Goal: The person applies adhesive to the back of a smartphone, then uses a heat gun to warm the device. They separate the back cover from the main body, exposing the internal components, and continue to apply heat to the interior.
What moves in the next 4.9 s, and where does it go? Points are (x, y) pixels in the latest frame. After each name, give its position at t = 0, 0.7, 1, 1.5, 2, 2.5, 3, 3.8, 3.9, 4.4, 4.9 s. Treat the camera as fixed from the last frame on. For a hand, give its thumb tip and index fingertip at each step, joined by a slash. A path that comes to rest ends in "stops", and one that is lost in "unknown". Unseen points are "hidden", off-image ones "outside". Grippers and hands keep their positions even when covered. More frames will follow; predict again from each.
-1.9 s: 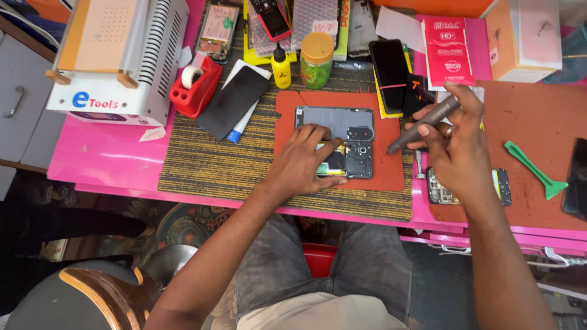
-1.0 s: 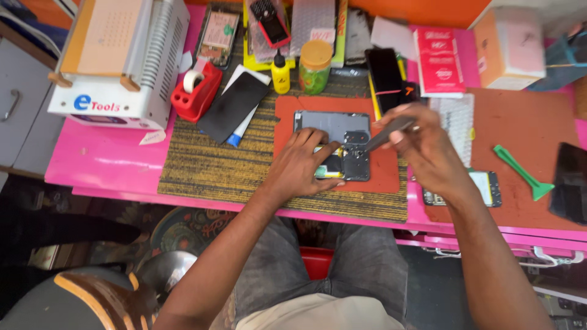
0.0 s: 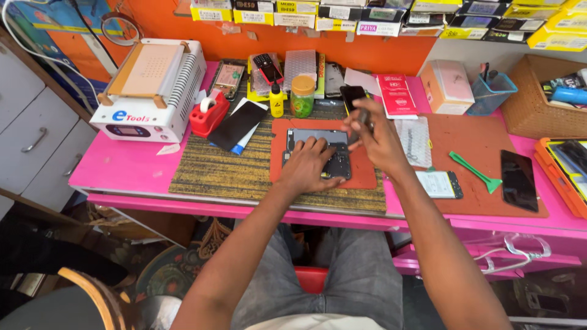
gray pen-style screwdriver: (359, 127) (370, 135) (374, 130) (374, 131) (382, 121) (402, 127) (400, 128) (375, 133) (368, 134) (358, 135) (367, 124)
left hand: (341, 184)/(332, 151) (346, 187)/(335, 152) (347, 183)/(336, 153) (337, 159)/(341, 154) (349, 162)/(351, 153) (353, 161)/(354, 155) (364, 170)/(355, 151) (331, 139)/(329, 136) (333, 142)/(332, 138) (336, 148)/(334, 146) (334, 150)/(333, 148)
right hand: (355, 123)/(358, 101) (367, 124)/(377, 101) (372, 121)/(387, 98) (371, 122)/(382, 95) (382, 109)/(399, 83) (400, 113)/(422, 91) (400, 113)/(421, 92) (373, 124)/(387, 101) (367, 125)/(378, 102) (353, 130)/(360, 107) (363, 112)/(371, 90)

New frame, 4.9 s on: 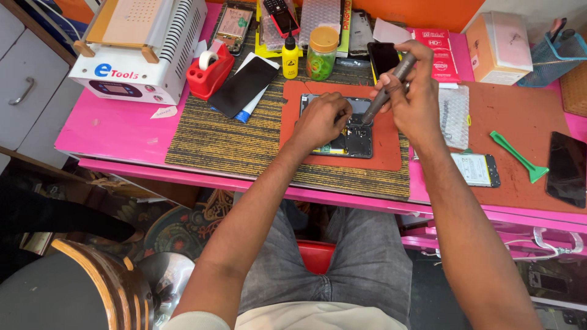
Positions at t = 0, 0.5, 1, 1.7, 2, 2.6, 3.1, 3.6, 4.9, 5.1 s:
gray pen-style screwdriver: (389, 88) (385, 88) (391, 87) (384, 93) (381, 96) (369, 105) (375, 95) (376, 94) (370, 96) (370, 93)
right hand: (385, 73)/(398, 46) (383, 73)/(395, 46) (391, 70)/(407, 42) (383, 74)/(397, 50) (377, 81)/(387, 57) (362, 98)/(373, 73) (369, 82)/(382, 56) (370, 82)/(383, 56) (365, 82)/(379, 63) (363, 80)/(377, 58)

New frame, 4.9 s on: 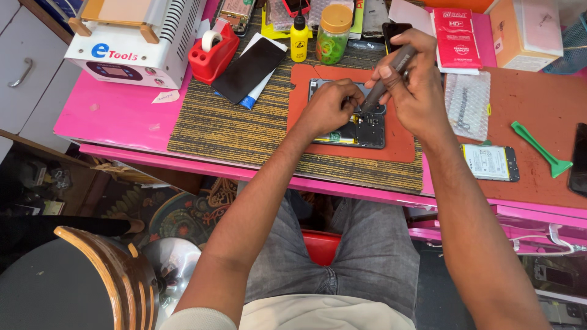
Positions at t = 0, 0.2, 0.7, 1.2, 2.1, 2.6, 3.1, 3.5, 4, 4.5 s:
gray pen-style screwdriver: (386, 80) (387, 77) (386, 70) (388, 72) (412, 76) (393, 91) (370, 99) (378, 90) (382, 86) (400, 62)
left hand: (349, 105)/(359, 103) (351, 104)/(360, 102) (349, 105)/(358, 102) (346, 105)/(358, 102) (350, 93)/(350, 88) (351, 95)/(349, 92) (350, 95)/(348, 92) (349, 94)/(347, 93) (349, 95)/(351, 92) (350, 106)/(355, 98)
right hand: (382, 64)/(399, 42) (380, 62)/(397, 37) (380, 56)/(397, 23) (383, 56)/(399, 27) (418, 57)/(442, 37) (389, 75)/(407, 56) (357, 89)/(371, 61) (371, 78)/(386, 55) (376, 74)/(393, 50) (397, 43)/(421, 22)

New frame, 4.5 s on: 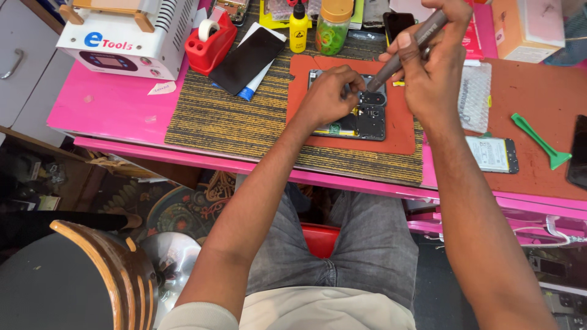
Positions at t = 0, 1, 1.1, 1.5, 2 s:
gray pen-style screwdriver: (406, 51) (408, 92) (405, 90) (410, 90) (414, 85)
left hand: (352, 97)/(358, 89) (346, 84)/(349, 79) (347, 84)/(349, 80) (349, 83)/(351, 80) (354, 89)/(359, 84)
right hand: (404, 31)/(429, 9) (405, 83)/(424, 63) (400, 81)/(421, 59) (401, 76)/(427, 58) (406, 72)/(432, 44)

